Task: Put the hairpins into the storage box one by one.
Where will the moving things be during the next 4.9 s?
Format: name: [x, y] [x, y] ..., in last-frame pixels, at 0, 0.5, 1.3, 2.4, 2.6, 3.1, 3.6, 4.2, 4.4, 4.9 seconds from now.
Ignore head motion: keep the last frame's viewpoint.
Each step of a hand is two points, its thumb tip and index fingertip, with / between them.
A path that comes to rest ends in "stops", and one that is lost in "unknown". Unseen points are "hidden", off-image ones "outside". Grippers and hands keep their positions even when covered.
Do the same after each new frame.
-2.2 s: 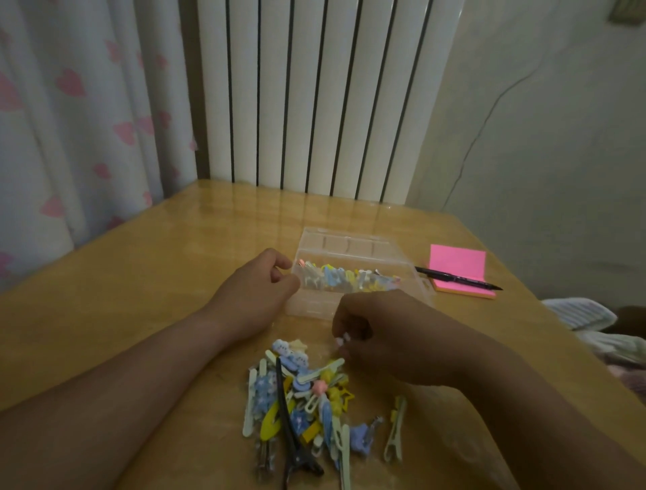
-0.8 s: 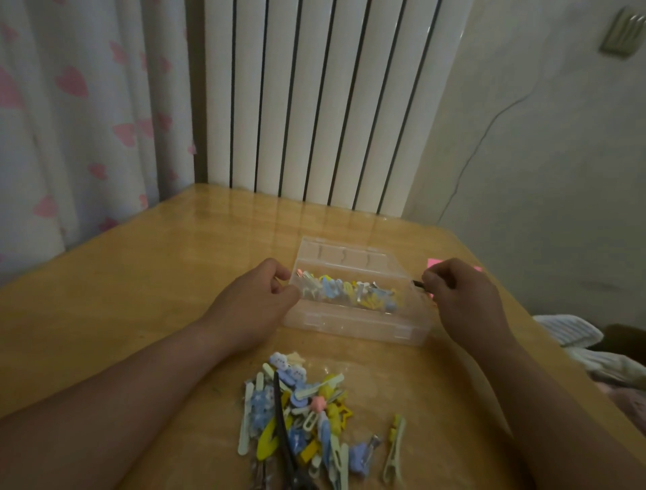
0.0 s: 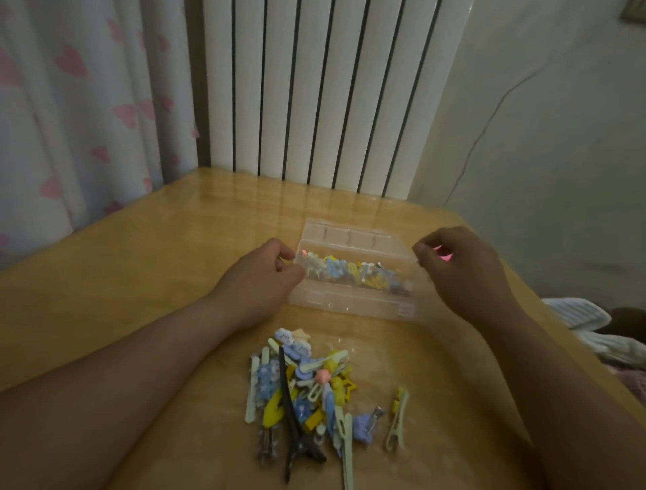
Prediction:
blue decorated hair clip: [297, 351] [297, 351] [370, 264] hidden hidden hidden hidden hidden hidden hidden
white and lavender hair clip: [285, 336] [285, 336] [285, 336] [285, 336] [285, 336] [288, 333] [407, 226] hidden hidden hidden
left hand: [300, 262]/[295, 255] [301, 262]/[296, 255] [301, 261]/[296, 254] [302, 262]/[295, 255] [302, 259]/[295, 255] [302, 257]/[295, 257] [303, 257]/[296, 255] [304, 258]/[296, 255] [303, 260]/[298, 254] [298, 263]/[315, 246]
right hand: [420, 245]/[418, 250] [332, 363]/[315, 350] [375, 275]/[369, 277] [385, 248]/[390, 258] [359, 263]/[359, 266] [286, 328]/[290, 332] [406, 224]/[404, 234] [390, 258]/[392, 254] [387, 261]/[390, 259] [391, 253]/[392, 256]

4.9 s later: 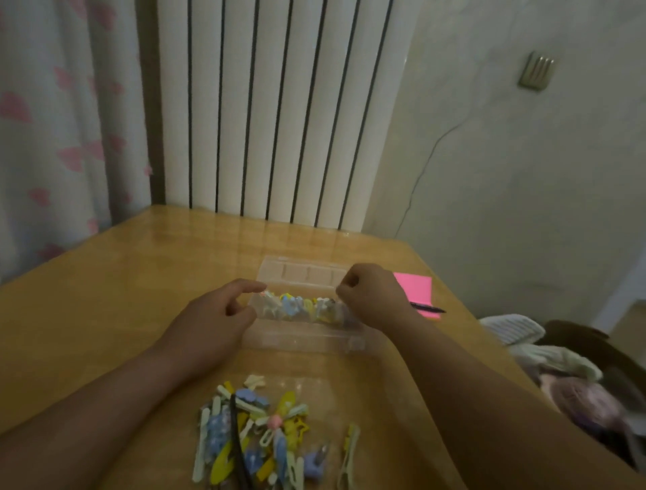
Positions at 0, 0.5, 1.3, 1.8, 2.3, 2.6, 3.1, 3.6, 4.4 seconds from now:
cream star hair clip: [254, 382] [254, 382] [268, 360] [272, 284] hidden hidden hidden hidden hidden
hair clip with pink ball: [273, 425] [273, 425] [273, 425] [273, 425] [273, 425] [273, 425] [281, 408] [292, 320] [256, 312]
left hand: [252, 303]/[269, 285] [252, 301]/[264, 294] [252, 293]/[251, 282] [227, 284]/[231, 273] [250, 281]/[245, 281] [257, 288]/[247, 282] [256, 287]/[248, 285] [244, 290]/[245, 282] [243, 289]/[246, 283]
right hand: [343, 287]/[344, 290] [321, 300]/[317, 299] [270, 360]/[268, 361] [272, 280]/[273, 281] [297, 277]/[291, 283] [297, 360]/[288, 355] [286, 403]/[285, 398] [299, 321]/[291, 330] [264, 294]/[266, 305]

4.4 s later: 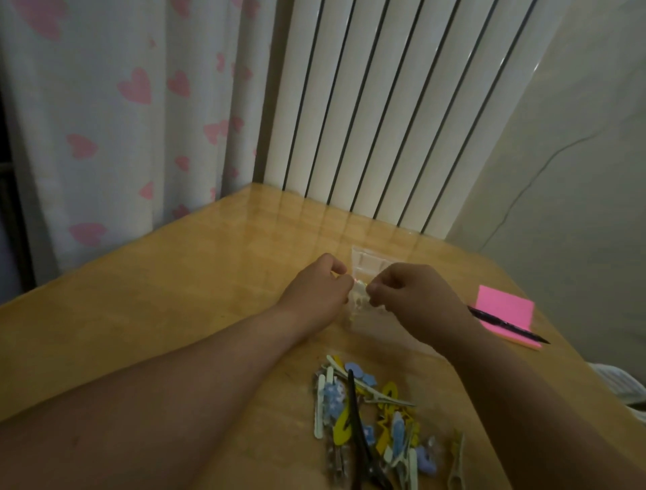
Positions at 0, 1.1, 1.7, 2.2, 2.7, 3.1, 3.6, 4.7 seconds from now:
pale green clip with yellow ornament: [350, 378] [337, 363] [383, 303] [362, 313] stops
blue scalloped hair clip: [360, 374] [360, 374] [360, 374] [360, 374] [360, 374] [355, 368] [400, 281] [360, 310]
right hand: [370, 283]/[371, 294] [345, 366]/[355, 371] [385, 294]/[385, 299] [371, 307]/[373, 312] [389, 283]/[393, 289] [359, 368]/[365, 368] [403, 286]/[403, 292] [413, 291]/[411, 313]

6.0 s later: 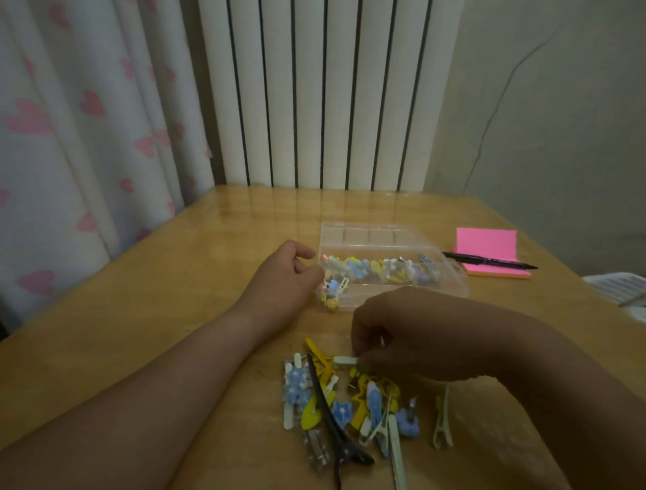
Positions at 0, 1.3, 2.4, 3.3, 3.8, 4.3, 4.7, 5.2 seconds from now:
pale green alligator clip: [351, 361] [349, 278] [361, 288] [355, 287] stops
golden yellow alligator clip: [319, 357] [319, 357] [319, 357] [319, 357] [303, 349] [325, 309] [369, 273] [364, 294]
right hand: [359, 357]/[359, 353] [354, 274]/[358, 280] [369, 283]/[367, 287] [345, 307]/[341, 309] [312, 343]/[308, 343] [330, 296]/[332, 296] [370, 271]/[366, 267] [368, 251]/[365, 257]

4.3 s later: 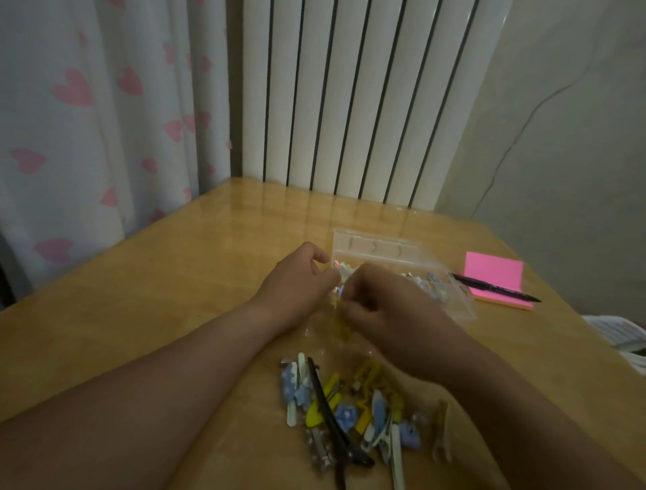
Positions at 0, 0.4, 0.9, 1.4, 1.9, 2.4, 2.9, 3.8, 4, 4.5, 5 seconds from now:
golden yellow alligator clip: [340, 315] [382, 286] [373, 305] stops
yellow oval hair clip: [365, 374] [365, 374] [365, 374] [363, 374] [396, 285] [388, 310] stops
yellow oval hair clip: [318, 410] [318, 410] [318, 410] [318, 410] [318, 410] [318, 410] [318, 410] [408, 277] [400, 294] [392, 310] [389, 312]
right hand: [343, 303]/[346, 303] [381, 283]/[378, 279] [383, 264]/[380, 269] [369, 379]/[361, 365] [398, 285]/[402, 284] [389, 290]/[387, 300] [342, 352]/[334, 343] [418, 264]/[410, 260] [406, 281]/[406, 276] [387, 284]/[378, 279] [380, 283]/[373, 285]

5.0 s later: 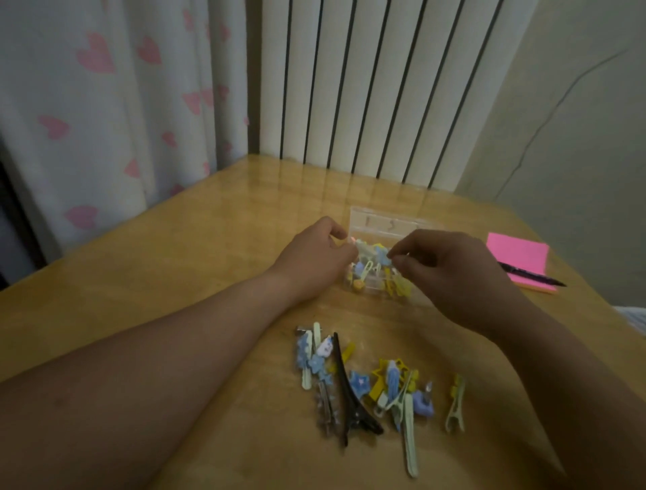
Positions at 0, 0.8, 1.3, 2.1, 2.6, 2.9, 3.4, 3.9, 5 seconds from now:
white and blue character clip: [324, 348] [325, 349] [393, 241] [418, 274] [419, 289] [419, 289] [419, 289] [419, 289] hidden
long pale green hair clip: [317, 337] [317, 337] [317, 337] [317, 337] [319, 348] [316, 334] [365, 324] [441, 270] hidden
small metal hair clip: [303, 330] [303, 330] [303, 330] [303, 330] [303, 330] [313, 295] [344, 297] stops
right hand: [398, 257]/[391, 259] [325, 348]/[329, 339] [395, 247]/[400, 239] [418, 252]/[425, 273] [319, 333]/[318, 321] [329, 306]/[332, 309] [365, 317]/[357, 293] [445, 253]/[453, 246] [344, 288]/[345, 287]

